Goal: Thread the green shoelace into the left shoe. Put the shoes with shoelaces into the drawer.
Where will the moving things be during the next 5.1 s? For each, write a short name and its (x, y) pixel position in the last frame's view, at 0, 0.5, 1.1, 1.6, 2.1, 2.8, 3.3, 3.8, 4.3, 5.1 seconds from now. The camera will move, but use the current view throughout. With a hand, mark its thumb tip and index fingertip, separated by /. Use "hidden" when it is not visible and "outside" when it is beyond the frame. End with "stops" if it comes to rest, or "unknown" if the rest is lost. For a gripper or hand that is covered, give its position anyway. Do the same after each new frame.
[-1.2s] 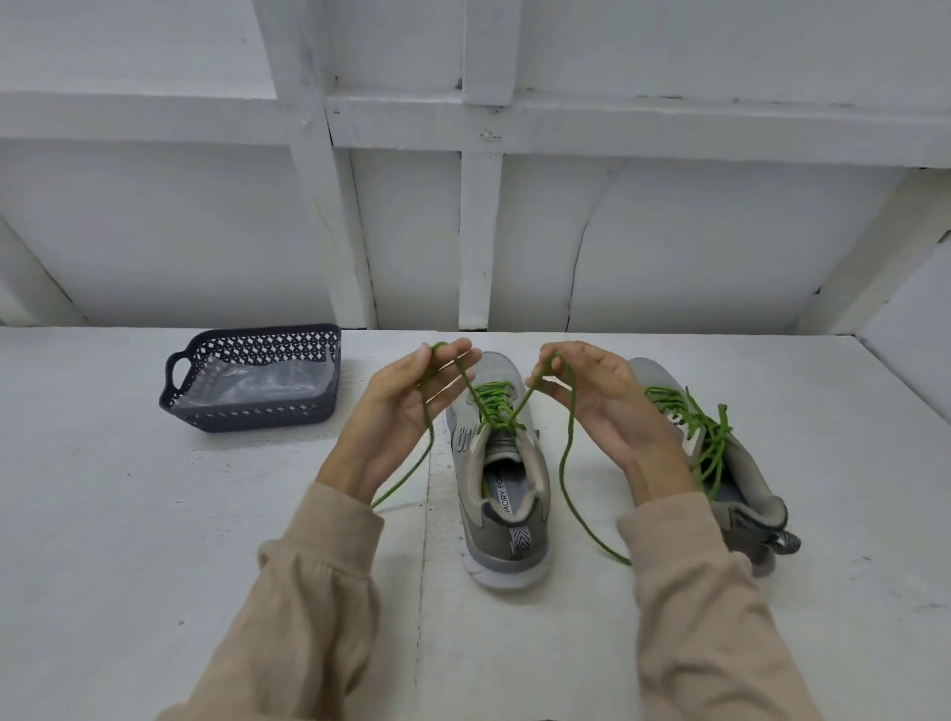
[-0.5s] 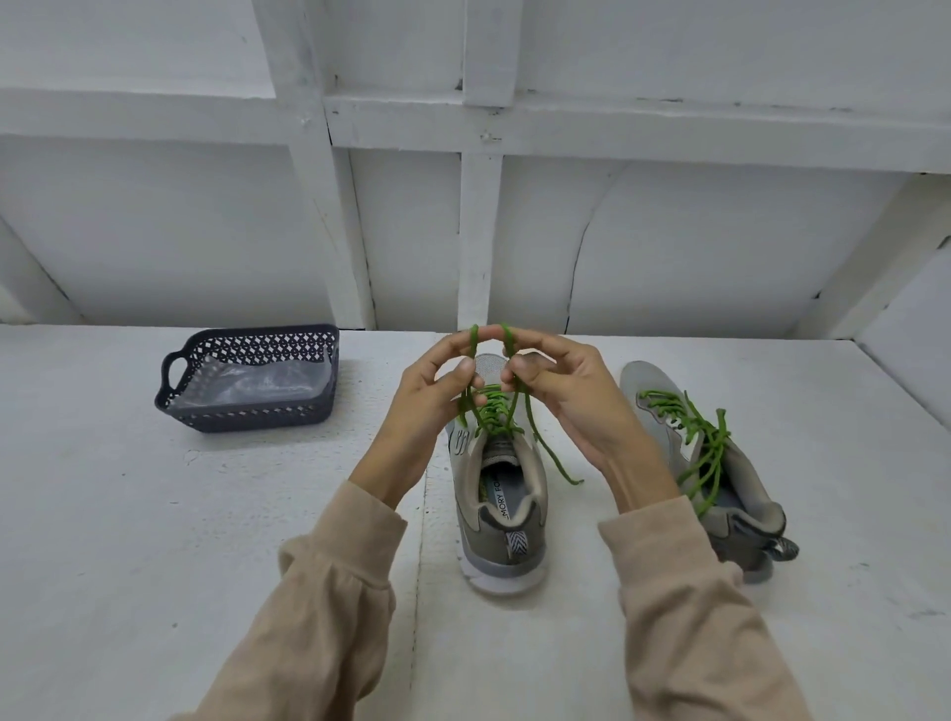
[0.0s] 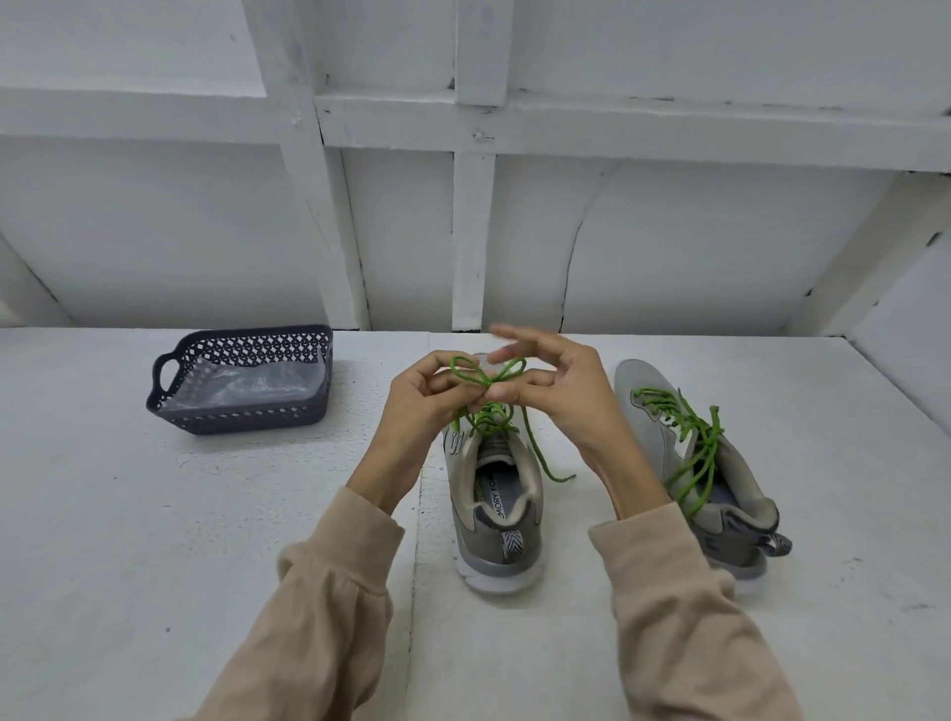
grey sneaker: (495, 471) (495, 471) (495, 471) (495, 471) (495, 471) (494, 469) (539, 497) (553, 509) (567, 539) (571, 550)
grey sneaker: (697, 468) (697, 468) (697, 468) (697, 468) (697, 468) (690, 475) (651, 493) (717, 548) (754, 625) (741, 635)
green shoelace: (490, 404) (498, 413) (491, 400) (491, 419) (488, 416) (494, 416) (541, 437) (546, 444) (554, 462) (558, 470)
left hand: (483, 389)/(479, 367) (489, 406)/(495, 397) (503, 406)/(495, 371) (408, 419)/(409, 410) (422, 421)/(409, 404) (495, 472)/(483, 408) (516, 493)/(518, 432) (554, 493)/(481, 455) (581, 533)/(535, 491) (610, 611)/(522, 487)
right hand: (490, 398)/(492, 340) (501, 390)/(501, 382) (506, 392)/(497, 399) (579, 433)/(573, 419) (559, 400)/(552, 378) (648, 447)/(695, 379) (588, 477)/(626, 417) (645, 473)/(677, 436) (618, 548)/(661, 458) (615, 605)/(670, 479)

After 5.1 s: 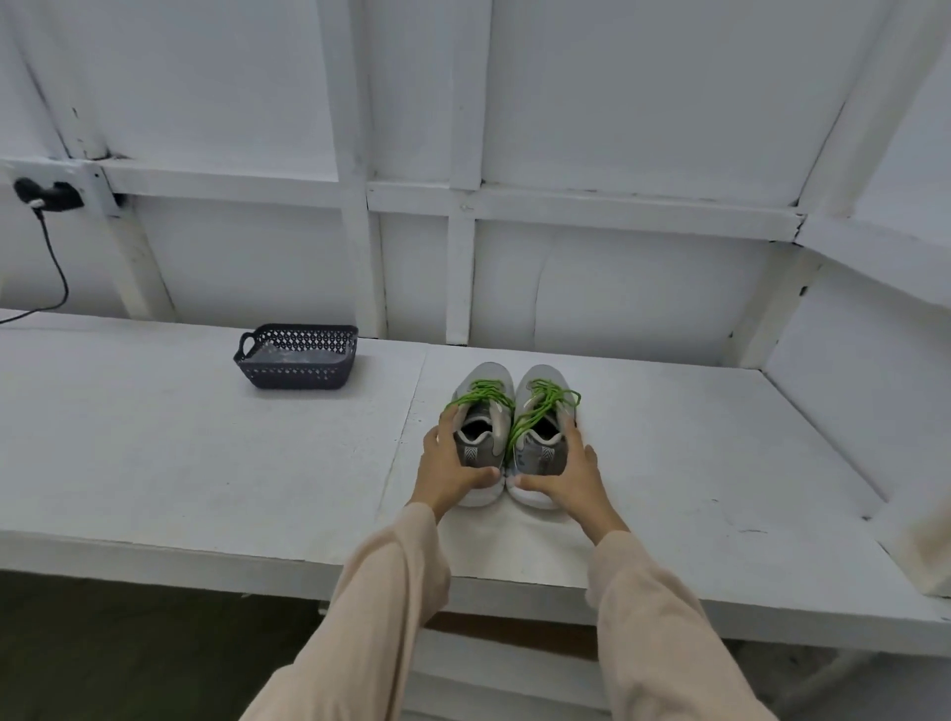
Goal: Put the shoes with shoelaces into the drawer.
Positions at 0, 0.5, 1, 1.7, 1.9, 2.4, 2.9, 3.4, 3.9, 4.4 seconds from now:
grey sneaker: (480, 430) (483, 430) (481, 430) (479, 450) (483, 461) (469, 662) outside outside outside outside
grey sneaker: (541, 431) (540, 432) (538, 434) (559, 448) (579, 461) (612, 673) outside outside outside outside
green shoelace: (484, 395) (486, 396) (483, 397) (482, 405) (487, 405) (475, 568) outside outside outside outside
left hand: (505, 477)/(464, 412) (505, 479)/(465, 402) (506, 464)/(474, 431) (522, 495)/(475, 461) (535, 512)/(470, 453) outside/(451, 689) outside outside outside outside
right hand: (513, 482)/(561, 412) (497, 477)/(555, 420) (505, 463)/(556, 421) (520, 493)/(569, 453) (528, 509)/(587, 464) outside/(614, 687) outside outside outside outside

